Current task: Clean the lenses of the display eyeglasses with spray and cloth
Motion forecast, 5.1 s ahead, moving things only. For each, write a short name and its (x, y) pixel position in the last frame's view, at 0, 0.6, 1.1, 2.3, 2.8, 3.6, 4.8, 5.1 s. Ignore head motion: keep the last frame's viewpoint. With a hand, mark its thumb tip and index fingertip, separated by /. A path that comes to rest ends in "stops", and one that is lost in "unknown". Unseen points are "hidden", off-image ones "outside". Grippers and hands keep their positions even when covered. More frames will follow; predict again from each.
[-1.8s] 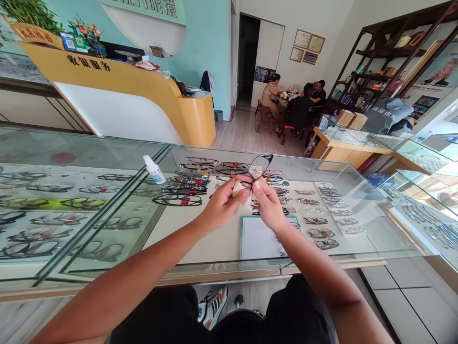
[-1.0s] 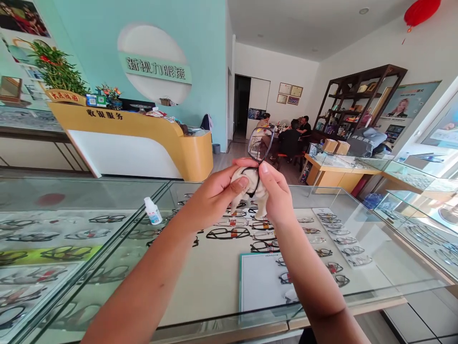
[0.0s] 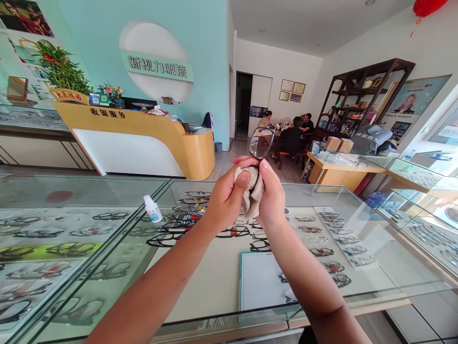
black eyeglasses with yellow tag: (258, 159) (262, 155) (255, 162) (255, 161) (275, 154) (276, 153) (261, 163) (257, 186)
beige cleaning cloth: (249, 188) (252, 187) (246, 191) (246, 188) (242, 172) (280, 290) (276, 288) (276, 288)
left hand: (251, 171)/(257, 172) (263, 183)/(262, 167) (247, 170)/(254, 172) (251, 168)/(254, 174) (239, 164)/(244, 172) (286, 275)/(281, 279) (250, 188)/(240, 149) (244, 192)/(247, 151)
right hand: (261, 161)/(241, 168) (265, 158)/(246, 169) (255, 164)/(234, 174) (258, 160)/(237, 164) (282, 149)/(263, 150) (283, 149)/(262, 158) (261, 164)/(243, 179) (260, 181)/(252, 209)

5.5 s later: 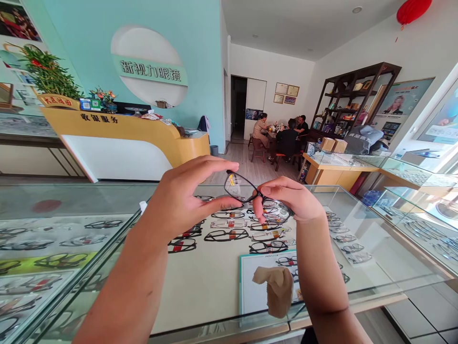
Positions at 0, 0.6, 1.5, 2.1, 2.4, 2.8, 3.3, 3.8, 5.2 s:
black eyeglasses with yellow tag: (258, 196) (252, 179) (234, 150) (243, 149) (246, 153) (247, 153) (243, 150) (241, 149) (244, 152)
left hand: (244, 200)/(240, 169) (238, 187)/(224, 153) (224, 165)/(187, 129) (223, 166)/(200, 138) (231, 168)/(210, 145) (231, 169)/(211, 144) (228, 164)/(203, 141) (226, 164)/(201, 140) (230, 168)/(208, 143)
right hand: (257, 190)/(258, 218) (280, 163)/(268, 171) (261, 167)/(273, 147) (266, 164)/(275, 144) (260, 165)/(272, 147) (259, 166)/(274, 148) (264, 165)/(276, 147) (265, 165)/(274, 147) (263, 165)/(276, 153)

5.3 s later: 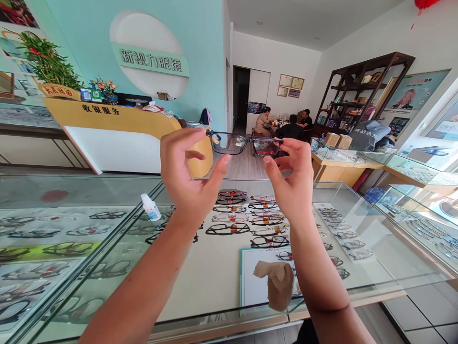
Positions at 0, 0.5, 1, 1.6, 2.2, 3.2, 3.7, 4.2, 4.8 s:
black eyeglasses with yellow tag: (248, 144) (249, 145) (249, 145) (248, 143) (249, 144) (236, 141) (227, 142) (224, 143) (233, 151)
left hand: (232, 161)/(210, 134) (232, 161)/(210, 137) (233, 161)/(211, 136) (229, 156)/(209, 131) (231, 162)/(210, 135) (226, 156)/(197, 130) (225, 154)/(190, 129) (219, 148)/(192, 126) (232, 162)/(185, 135)
right hand: (266, 159)/(281, 145) (268, 158)/(279, 144) (269, 158)/(279, 145) (273, 158)/(284, 142) (272, 156)/(281, 144) (270, 157)/(272, 142) (262, 162)/(263, 146) (263, 163)/(257, 152) (271, 147)/(264, 150)

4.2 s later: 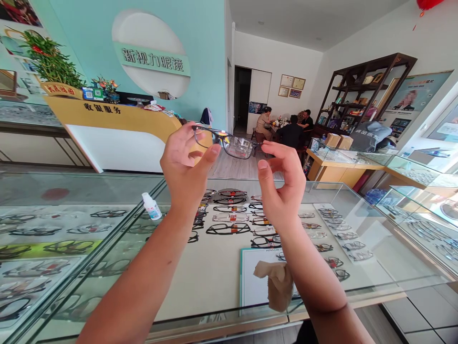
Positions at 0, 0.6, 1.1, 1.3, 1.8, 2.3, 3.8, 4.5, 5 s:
black eyeglasses with yellow tag: (225, 142) (234, 151) (236, 151) (236, 151) (235, 149) (235, 147) (246, 164) (242, 166) (244, 158)
left hand: (221, 148)/(194, 125) (233, 162)/(187, 134) (238, 165)/(197, 136) (238, 164)/(194, 135) (234, 161)/(195, 133) (235, 158)/(199, 130) (243, 171)/(236, 137) (248, 172)/(235, 138) (241, 166)/(238, 174)
right hand: (265, 163)/(259, 152) (272, 147)/(265, 150) (273, 148)/(266, 152) (274, 148)/(268, 154) (275, 148)/(271, 152) (274, 151)/(274, 153) (256, 167)/(251, 170) (248, 168)/(245, 172) (253, 162)/(248, 164)

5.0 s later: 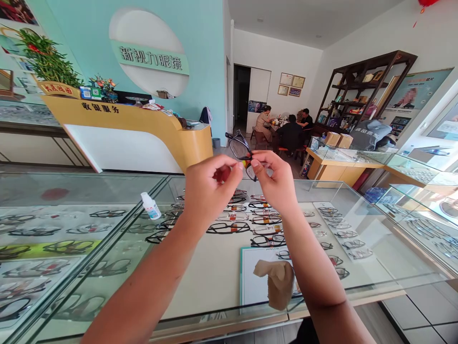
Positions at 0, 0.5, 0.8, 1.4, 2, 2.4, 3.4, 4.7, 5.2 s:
black eyeglasses with yellow tag: (243, 157) (239, 150) (240, 157) (241, 240) (234, 239) (227, 243) stops
black eyeglasses with orange tag: (228, 227) (228, 227) (228, 227) (228, 227) (228, 227) (233, 231) (231, 210) (253, 158) (243, 152)
left hand: (240, 165)/(238, 173) (241, 160)/(240, 161) (237, 160)/(232, 161) (231, 232)/(229, 234) (227, 238)/(227, 242) (230, 234)/(230, 236) (224, 203)/(220, 200) (253, 166)/(244, 168) (242, 162)/(234, 162)
right hand: (252, 161)/(248, 163) (246, 168)/(236, 165) (263, 183)/(264, 190) (280, 202)/(283, 206) (278, 209)/(282, 213) (277, 209)/(281, 214) (274, 207)/(272, 203) (267, 169)/(267, 172) (282, 161)/(290, 135)

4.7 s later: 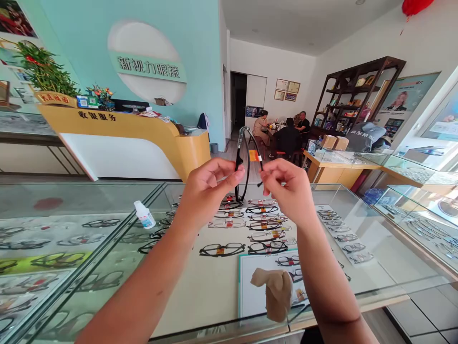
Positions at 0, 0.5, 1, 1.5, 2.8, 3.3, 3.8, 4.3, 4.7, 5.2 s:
black eyeglasses with orange tag: (245, 164) (235, 159) (239, 160) (234, 148) (299, 141) (294, 144) (262, 159) (227, 179) (224, 181) (245, 167)
small white spray bottle: (145, 215) (145, 215) (145, 215) (145, 215) (145, 215) (139, 184) (194, 174) (200, 171) (206, 174) (226, 191)
left hand: (246, 172)/(238, 173) (236, 168)/(228, 168) (240, 170)/(231, 169) (238, 165)/(226, 166) (147, 190)/(127, 181) (165, 181)/(151, 183) (180, 134)/(198, 189) (203, 150)/(209, 187) (211, 156)/(213, 189) (237, 169)/(223, 202)
right hand: (261, 174)/(262, 177) (275, 166)/(283, 140) (254, 177)/(244, 167) (251, 181)/(246, 170) (278, 171)/(275, 159) (274, 170)/(272, 159) (255, 181)/(247, 173) (233, 192)/(223, 193) (232, 191)/(222, 193) (249, 174)/(239, 170)

